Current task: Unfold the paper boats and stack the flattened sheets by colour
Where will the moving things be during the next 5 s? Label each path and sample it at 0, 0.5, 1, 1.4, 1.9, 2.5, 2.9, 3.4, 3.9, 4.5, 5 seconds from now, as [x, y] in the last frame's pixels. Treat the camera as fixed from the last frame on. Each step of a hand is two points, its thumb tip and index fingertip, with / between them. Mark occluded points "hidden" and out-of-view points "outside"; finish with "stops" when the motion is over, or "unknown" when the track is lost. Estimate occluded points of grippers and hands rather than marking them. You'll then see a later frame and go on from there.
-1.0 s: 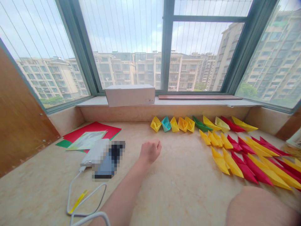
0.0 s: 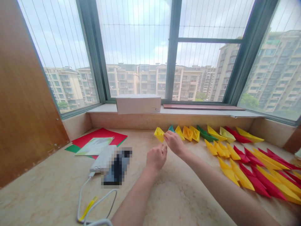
yellow paper boat / sheet: [159, 134] [176, 144] [177, 158] [182, 162] [184, 159] [179, 160] [180, 170] [182, 165] [183, 170] [186, 167] [184, 169]
left hand: [165, 147]/[164, 149] [171, 146]/[172, 146] [177, 149]/[175, 153] [180, 152]/[180, 156] [179, 148]/[181, 151] [178, 152]/[179, 151] [180, 150]/[184, 154] [177, 145]/[181, 149] [178, 148]/[184, 151] [183, 150]/[183, 146] [173, 145]/[174, 146]
right hand: [166, 137]/[165, 140] [183, 166]/[181, 168] [185, 160]/[186, 162] [185, 159]/[190, 164] [191, 149]/[186, 153] [190, 151]/[183, 151] [182, 157]/[178, 158] [191, 151]/[183, 151] [191, 151]/[183, 149] [195, 145]/[190, 143] [193, 150]/[186, 146]

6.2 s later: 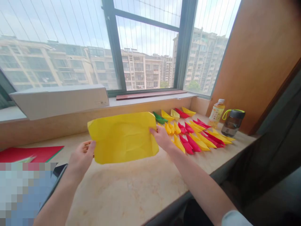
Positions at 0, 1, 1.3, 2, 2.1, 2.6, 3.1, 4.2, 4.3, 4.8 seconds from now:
yellow paper boat / sheet: [124, 137] [124, 142] [119, 161] [119, 157] [116, 154] [114, 156] [124, 164] [127, 166] stops
teal paper boat / sheet: [115, 126] [115, 126] [115, 126] [115, 126] [115, 126] [115, 126] [115, 126] [90, 151] [93, 152] [110, 154]
left hand: [95, 143]/[95, 144] [82, 144]/[85, 146] [86, 144]/[86, 147] [85, 145]/[86, 150] [79, 145]/[80, 150] [78, 147]/[63, 140] [122, 167]/[123, 155] [108, 146]/[112, 143] [110, 148]/[112, 146] [115, 152]/[118, 151]
right hand: [148, 129]/[146, 127] [148, 132]/[145, 128] [143, 142]/[140, 139] [145, 137]/[143, 140] [142, 143]/[142, 147] [141, 143]/[141, 149] [161, 143]/[160, 144] [123, 159]/[117, 160] [119, 163]/[115, 164] [128, 159]/[126, 161]

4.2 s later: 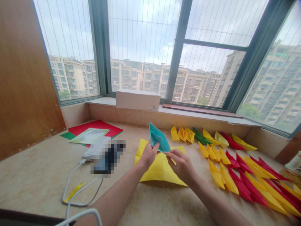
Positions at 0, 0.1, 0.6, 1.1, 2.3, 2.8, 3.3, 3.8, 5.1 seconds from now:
teal paper boat / sheet: [159, 139] [160, 140] [168, 147] [169, 146] [175, 142] [177, 141] [178, 143] [177, 147] [163, 160]
dark smartphone: [109, 157] [109, 157] [109, 157] [109, 157] [109, 157] [116, 156] [116, 155] [112, 156] [112, 156]
left hand: [160, 141]/[160, 140] [159, 143]/[160, 142] [162, 148]/[163, 149] [163, 149]/[162, 147] [166, 144]/[168, 146] [126, 149]/[122, 148] [123, 153]/[115, 148] [137, 149]/[132, 140] [167, 154]/[164, 145]
right hand: [169, 158]/[163, 155] [166, 159]/[161, 158] [170, 160]/[167, 161] [170, 161]/[167, 159] [187, 143]/[185, 143] [192, 142]/[190, 142] [192, 141]/[189, 141] [192, 141]/[188, 141] [173, 159]/[167, 156]

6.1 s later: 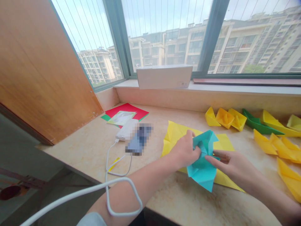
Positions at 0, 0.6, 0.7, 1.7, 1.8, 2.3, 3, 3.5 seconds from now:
teal paper boat / sheet: [204, 160] [210, 151] [211, 150] [212, 129] [211, 130] [198, 120] [197, 103] [194, 107]
left hand: [198, 148]/[196, 139] [198, 140]/[194, 131] [199, 140]/[196, 131] [176, 111]/[179, 111] [176, 111]/[178, 112] [165, 110]/[165, 115] [169, 111]/[166, 120] [177, 113]/[171, 122]
right hand: [207, 158]/[203, 158] [223, 141]/[214, 141] [225, 140]/[215, 139] [262, 123]/[240, 121] [261, 124]/[242, 122] [231, 135]/[223, 128] [234, 134]/[223, 132] [234, 127]/[223, 126]

